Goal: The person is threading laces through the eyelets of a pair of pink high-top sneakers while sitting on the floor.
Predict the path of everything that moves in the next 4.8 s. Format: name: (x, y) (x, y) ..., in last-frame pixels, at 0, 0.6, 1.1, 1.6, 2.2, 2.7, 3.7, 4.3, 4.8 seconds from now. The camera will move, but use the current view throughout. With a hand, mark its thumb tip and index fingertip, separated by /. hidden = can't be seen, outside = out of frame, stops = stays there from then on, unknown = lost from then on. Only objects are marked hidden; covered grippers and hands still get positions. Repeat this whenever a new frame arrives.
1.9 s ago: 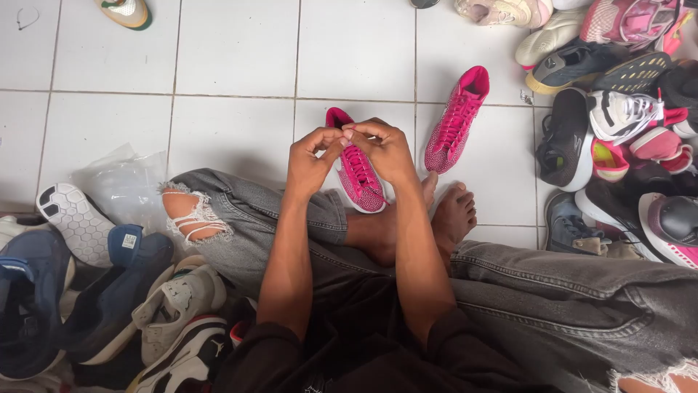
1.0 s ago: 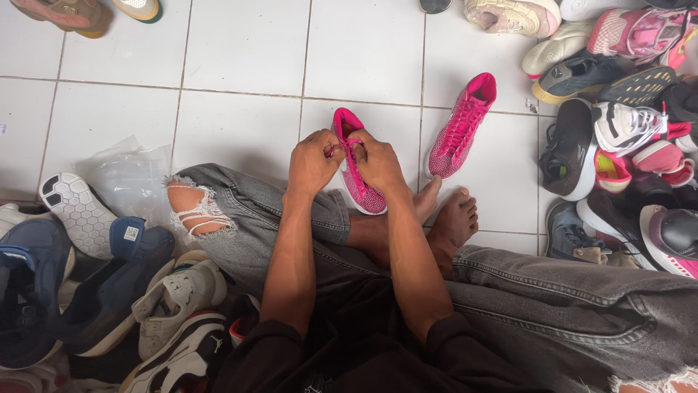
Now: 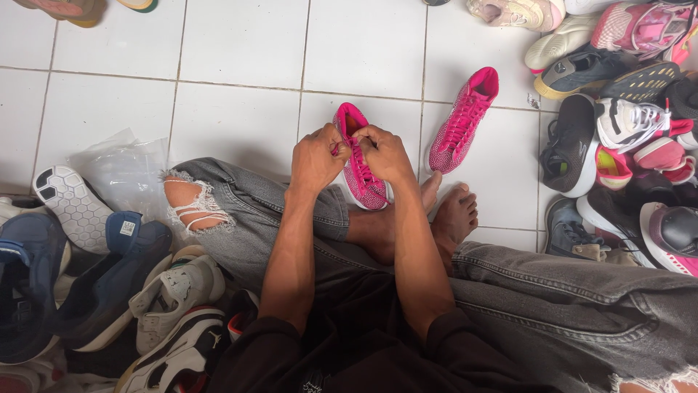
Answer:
left hand: (341, 147)/(335, 148) (351, 149)/(348, 145) (353, 150)/(353, 145) (354, 151)/(354, 144) (350, 152)/(347, 152) (356, 151)/(349, 148) (360, 151)/(362, 148) stops
right hand: (362, 141)/(354, 142) (365, 140)/(356, 141) (365, 141)/(355, 142) (371, 144)/(359, 144) (372, 146)/(365, 140) (372, 144)/(358, 132) (375, 143)/(372, 138) stops

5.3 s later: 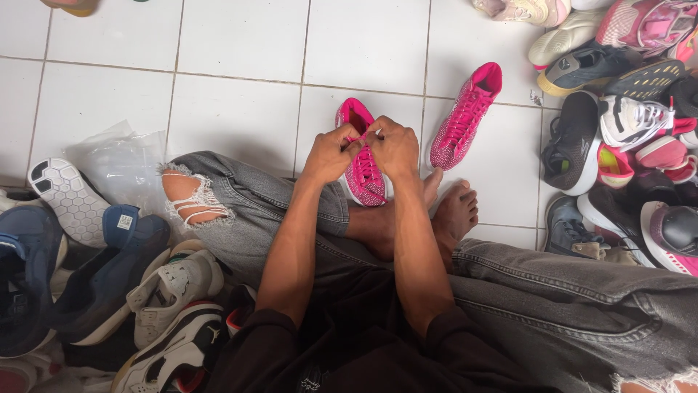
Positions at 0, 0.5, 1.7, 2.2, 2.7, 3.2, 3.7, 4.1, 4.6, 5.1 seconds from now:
pink shoelace: (363, 144) (360, 161) (363, 143) (362, 139) (362, 140) (360, 146) (362, 144) (362, 145) (365, 130) (369, 134)
left hand: (357, 145)/(359, 143) (356, 143)/(356, 143) (357, 144)/(358, 143) (356, 145)/(357, 143) (355, 145)/(357, 143) (355, 143)/(353, 144) (356, 146)/(358, 145) (357, 146)/(357, 145) (350, 142)/(352, 137) (344, 136)/(352, 127)
right hand: (373, 136)/(370, 133) (362, 136)/(357, 133) (372, 138)/(370, 136) (376, 132)/(371, 127) (371, 142)/(365, 137) (367, 138)/(364, 134) (368, 132)/(366, 136) (368, 132)/(366, 136) (396, 117)/(390, 120) (407, 112)/(401, 117)

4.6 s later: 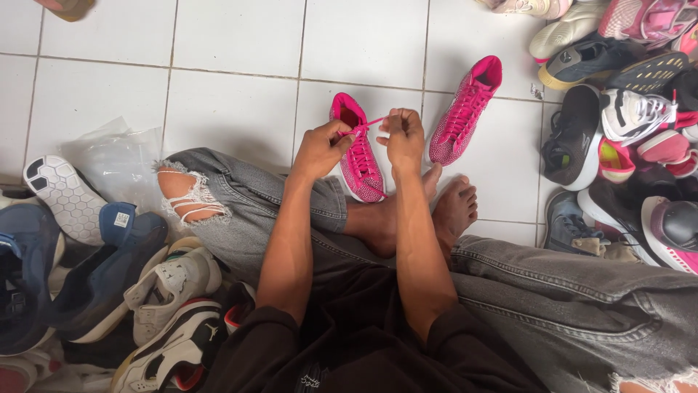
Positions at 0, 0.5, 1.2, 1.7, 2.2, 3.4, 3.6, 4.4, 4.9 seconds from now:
left hand: (349, 139)/(352, 134) (344, 132)/(352, 123) (339, 135)/(347, 125) (342, 134)/(346, 124) (348, 147)/(339, 144) (346, 148)/(349, 150) (333, 139)/(336, 139) (340, 139)/(339, 141) (336, 136)/(335, 135)
right hand: (396, 113)/(390, 116) (407, 108)/(401, 113) (422, 112)/(417, 114) (391, 130)/(392, 132) (374, 128)/(372, 126) (374, 128)/(370, 125) (374, 126)/(371, 125) (374, 134)/(371, 133) (377, 129)/(373, 129)

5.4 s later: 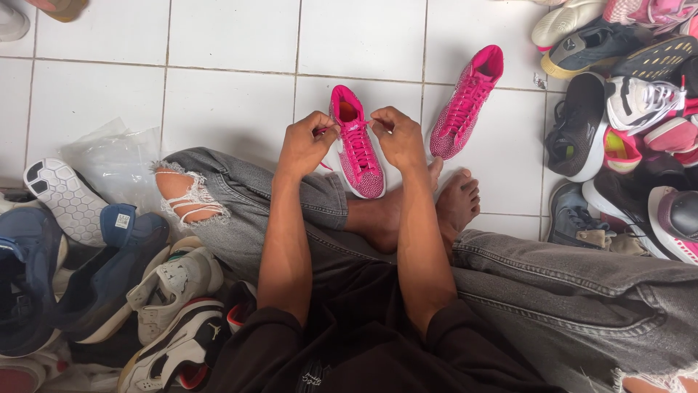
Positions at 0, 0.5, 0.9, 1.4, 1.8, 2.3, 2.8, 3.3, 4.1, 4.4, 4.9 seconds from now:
pink shoelace: (353, 129) (355, 131) (356, 132) (337, 125) (338, 129) (340, 113) (329, 117) (330, 111) (346, 116) (349, 118) (360, 117)
left hand: (336, 130)/(333, 130) (346, 130)/(338, 120) (344, 133)/(351, 123) (331, 123)/(337, 113) (337, 130)/(339, 116) (342, 117)/(335, 115) (318, 104)/(315, 108) (301, 97)/(301, 100) (354, 115)/(350, 112) (346, 114)/(345, 111) (339, 112)/(340, 115)
right hand: (374, 125)/(371, 118) (362, 123)/(369, 119) (364, 117)/(368, 117) (338, 130)/(331, 115) (347, 124)/(343, 118) (346, 131)/(342, 124) (350, 134)/(344, 129) (364, 129)/(358, 124) (356, 126)/(344, 114) (358, 121)/(351, 113) (371, 114)/(367, 110)

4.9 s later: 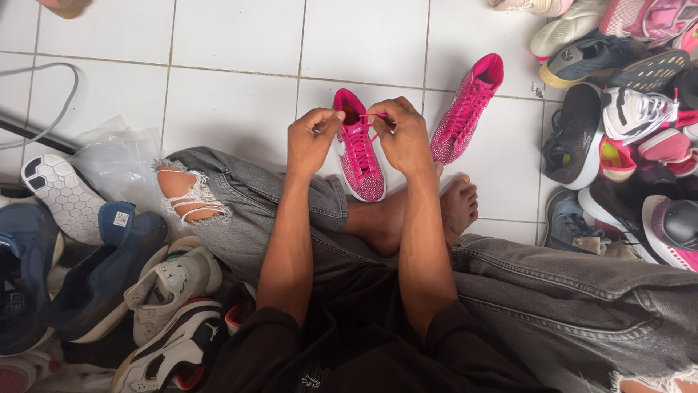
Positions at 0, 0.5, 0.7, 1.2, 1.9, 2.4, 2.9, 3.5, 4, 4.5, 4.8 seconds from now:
pink shoelace: (362, 120) (350, 132) (348, 133) (345, 137) (344, 135) (353, 129) (370, 130) (372, 125) (371, 123) stops
left hand: (341, 115)/(342, 118) (344, 128)/(341, 134) (337, 130)/(341, 134) (337, 132)/(341, 134) (338, 135)/(340, 130) (340, 137)/(340, 133) (349, 131)/(352, 131) (356, 126)/(360, 121) (345, 126)/(357, 122) (344, 129)/(358, 122) (354, 124)/(358, 122)
right hand: (373, 118)/(369, 114) (359, 129)/(355, 125) (358, 131)/(353, 127) (353, 131)/(346, 128) (350, 130)/(345, 125) (364, 134)/(363, 122) (387, 141)/(388, 126) (389, 124)/(387, 107) (391, 129)/(384, 123) (381, 130)/(375, 125) (377, 129)/(374, 119)

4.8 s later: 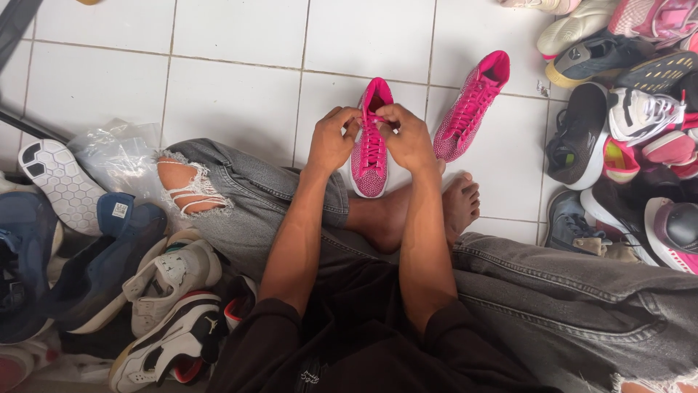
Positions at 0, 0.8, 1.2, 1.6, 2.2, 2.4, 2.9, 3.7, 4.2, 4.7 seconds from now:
right hand: (381, 124)/(378, 113) (384, 122)/(383, 95) (382, 120)/(382, 100) (360, 127)/(363, 120) (382, 114)/(386, 114) (380, 113)/(385, 114) (381, 112)/(373, 106) (383, 113)/(378, 106) stops

